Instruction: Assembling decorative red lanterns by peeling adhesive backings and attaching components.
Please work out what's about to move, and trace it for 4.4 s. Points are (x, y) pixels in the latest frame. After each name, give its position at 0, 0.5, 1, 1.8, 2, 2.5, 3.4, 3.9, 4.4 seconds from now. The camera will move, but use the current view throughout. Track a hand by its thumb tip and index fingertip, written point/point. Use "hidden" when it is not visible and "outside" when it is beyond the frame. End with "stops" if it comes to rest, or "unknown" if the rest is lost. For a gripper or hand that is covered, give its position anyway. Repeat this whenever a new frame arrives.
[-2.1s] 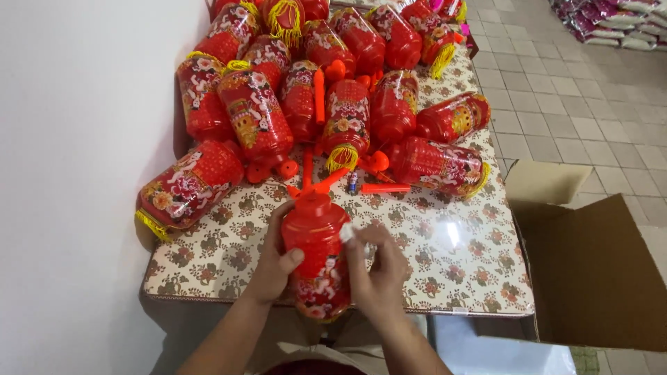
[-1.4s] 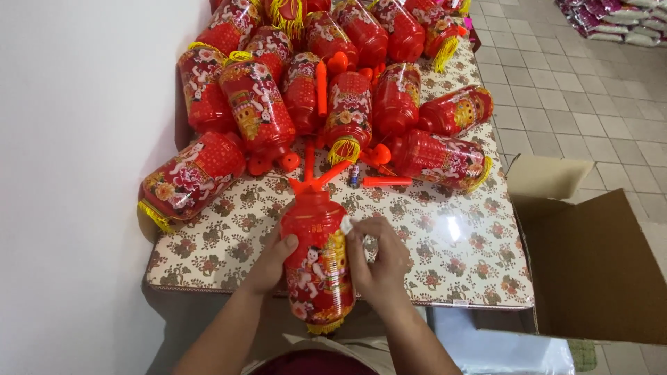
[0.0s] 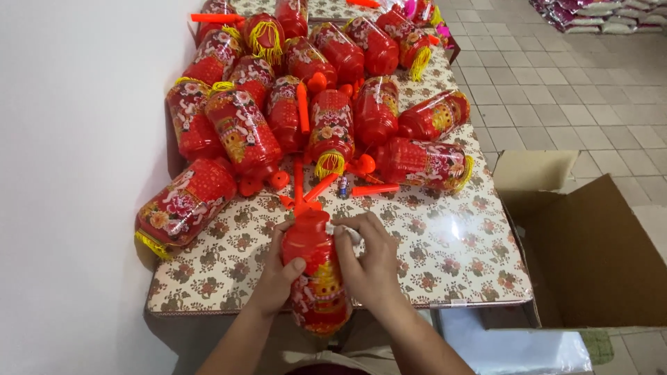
small white wipe: (346, 233) (336, 244) (352, 231) hidden hidden hidden (329, 221) (330, 228) (330, 230)
left hand: (306, 259)/(304, 227) (310, 258)/(307, 224) (306, 258)/(302, 227) (299, 248)/(298, 221) (299, 251)/(298, 221) (299, 251)/(297, 221) (294, 244)/(293, 220) (294, 245)/(292, 220) (288, 244)/(291, 219)
right hand: (342, 228)/(337, 222) (330, 244)/(320, 236) (335, 224)/(333, 224) (312, 254)/(312, 216) (312, 253)/(321, 211) (306, 272)/(324, 218) (337, 252)/(340, 208) (339, 243)/(329, 218) (335, 245)/(328, 218)

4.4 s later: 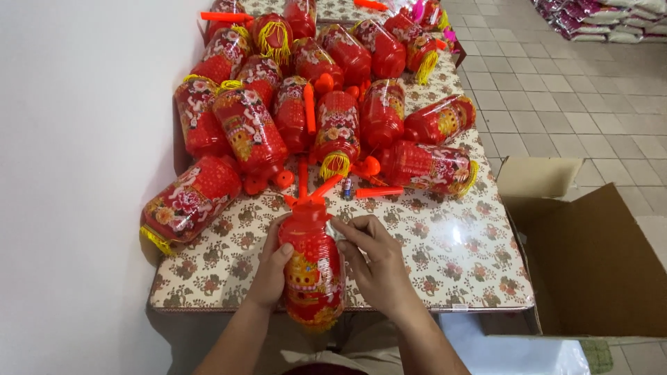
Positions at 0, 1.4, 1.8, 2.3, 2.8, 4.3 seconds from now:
red lantern with yellow tassel: (312, 267) (314, 260) (314, 264) (302, 248) (309, 234) (320, 234)
left hand: (293, 243)/(296, 218) (309, 259)/(295, 215) (309, 266)/(302, 225) (292, 244)/(299, 215) (290, 242)/(298, 208) (326, 271)/(309, 197)
right hand: (340, 245)/(334, 217) (345, 231)/(338, 212) (346, 234)/(332, 222) (336, 254)/(339, 224) (315, 274)/(344, 218) (326, 272)/(356, 209)

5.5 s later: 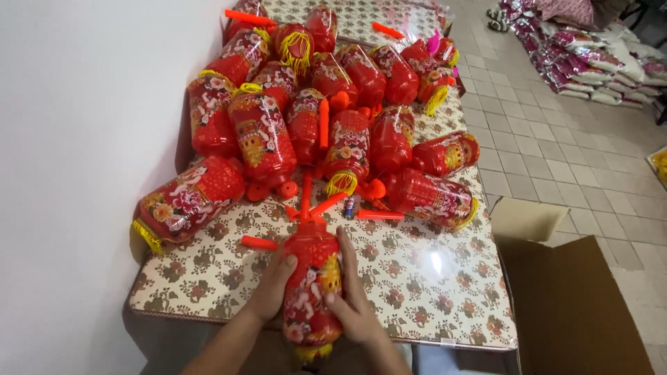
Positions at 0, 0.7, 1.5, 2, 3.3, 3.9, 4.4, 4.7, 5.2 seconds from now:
red lantern with yellow tassel: (312, 284) (312, 290) (319, 282) (319, 268) (318, 264) (320, 278) (318, 275) (321, 265) (315, 259)
small white wipe: hidden hidden hidden (352, 243) hidden (347, 240) (348, 241) (341, 255) (331, 249)
left hand: (298, 256)/(312, 240) (294, 259)/(313, 242) (305, 271)/(304, 228) (305, 269)/(312, 228) (311, 284)/(310, 223) (298, 285)/(318, 228) (291, 270)/(318, 231) (292, 246)/(320, 227) (306, 263)/(294, 212)
right hand: (326, 293)/(340, 234) (331, 300)/(341, 237) (330, 269)/(339, 220) (359, 251)/(355, 221) (351, 246)/(354, 244) (357, 236)/(347, 233) (357, 257)/(352, 238) (342, 265)/(344, 250) (338, 259)/(332, 251)

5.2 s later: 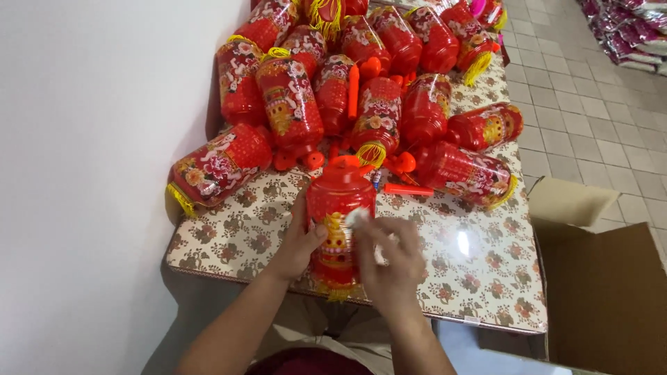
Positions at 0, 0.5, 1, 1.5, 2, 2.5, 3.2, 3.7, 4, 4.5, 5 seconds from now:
red lantern with yellow tassel: (340, 227) (334, 235) (341, 244) (339, 239) (343, 241) (338, 242) (345, 198) (345, 215) (347, 219) (343, 207) (338, 218)
small white wipe: (356, 218) (361, 224) (380, 204) (380, 206) (384, 205) (379, 203) (390, 225) (387, 236) (404, 234) (393, 221) (372, 235)
left hand: (331, 230)/(319, 180) (315, 226)/(318, 192) (327, 231)/(335, 186) (317, 223)/(331, 189) (332, 235)/(334, 194) (325, 229)/(329, 198) (342, 226)/(323, 178) (331, 228)/(335, 196) (333, 234)/(328, 202) (343, 229)/(331, 185) (332, 225)/(338, 200)
right hand: (363, 229)/(357, 220) (370, 233)/(365, 227) (390, 209)/(384, 201) (384, 221)/(382, 215) (386, 223)/(387, 210) (386, 219)/(382, 207) (387, 235)/(394, 217) (381, 235)/(389, 206) (402, 233)/(408, 205) (392, 223)/(397, 192) (367, 233)/(373, 194)

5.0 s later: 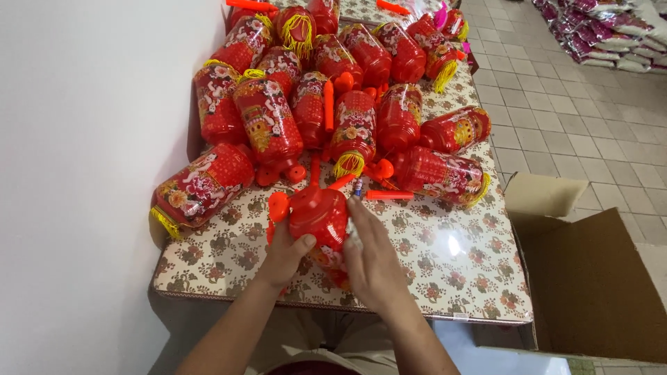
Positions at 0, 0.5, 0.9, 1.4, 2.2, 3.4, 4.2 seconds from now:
red lantern with yellow tassel: (320, 227) (321, 251) (321, 252) (325, 257) (325, 251) (329, 261) (323, 255)
small white wipe: (353, 240) (337, 244) (339, 241) (357, 227) (348, 219) (361, 212) (353, 221)
left hand: (315, 234)/(321, 210) (312, 227)/(316, 199) (310, 227)/(314, 199) (312, 234)/(318, 210) (326, 250)/(317, 204) (320, 253)/(325, 206) (303, 230)/(325, 208)
right hand: (348, 238)/(351, 201) (333, 251)/(333, 213) (332, 251)/(325, 215) (363, 243)/(367, 194) (354, 227)/(356, 225) (372, 218)/(361, 206) (363, 232)/(356, 214)

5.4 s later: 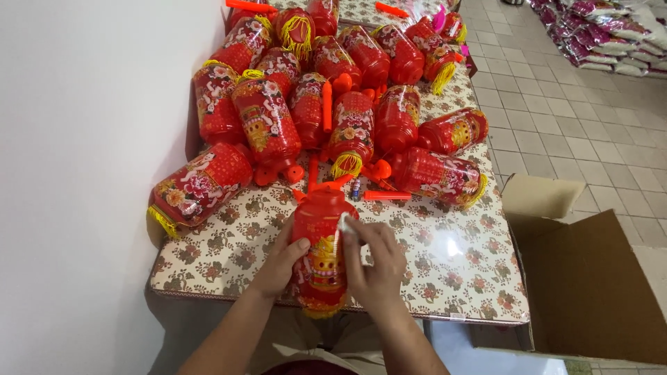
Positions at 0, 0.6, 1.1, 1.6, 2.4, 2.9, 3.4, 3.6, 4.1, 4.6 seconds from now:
red lantern with yellow tassel: (322, 253) (320, 252) (321, 250) (318, 253) (318, 260) (318, 260) (318, 261) (319, 261) (320, 261) (316, 240)
left hand: (311, 239)/(319, 212) (318, 248)/(314, 207) (319, 250)/(311, 203) (317, 252)/(307, 203) (307, 251)/(305, 205) (305, 249)/(303, 205) (303, 246)/(302, 203) (306, 246)/(304, 203) (303, 244)/(304, 203) (286, 210)/(323, 204)
right hand: (350, 235)/(349, 220) (359, 223)/(346, 213) (350, 231)/(343, 216) (343, 236)/(336, 220) (359, 226)/(347, 212) stops

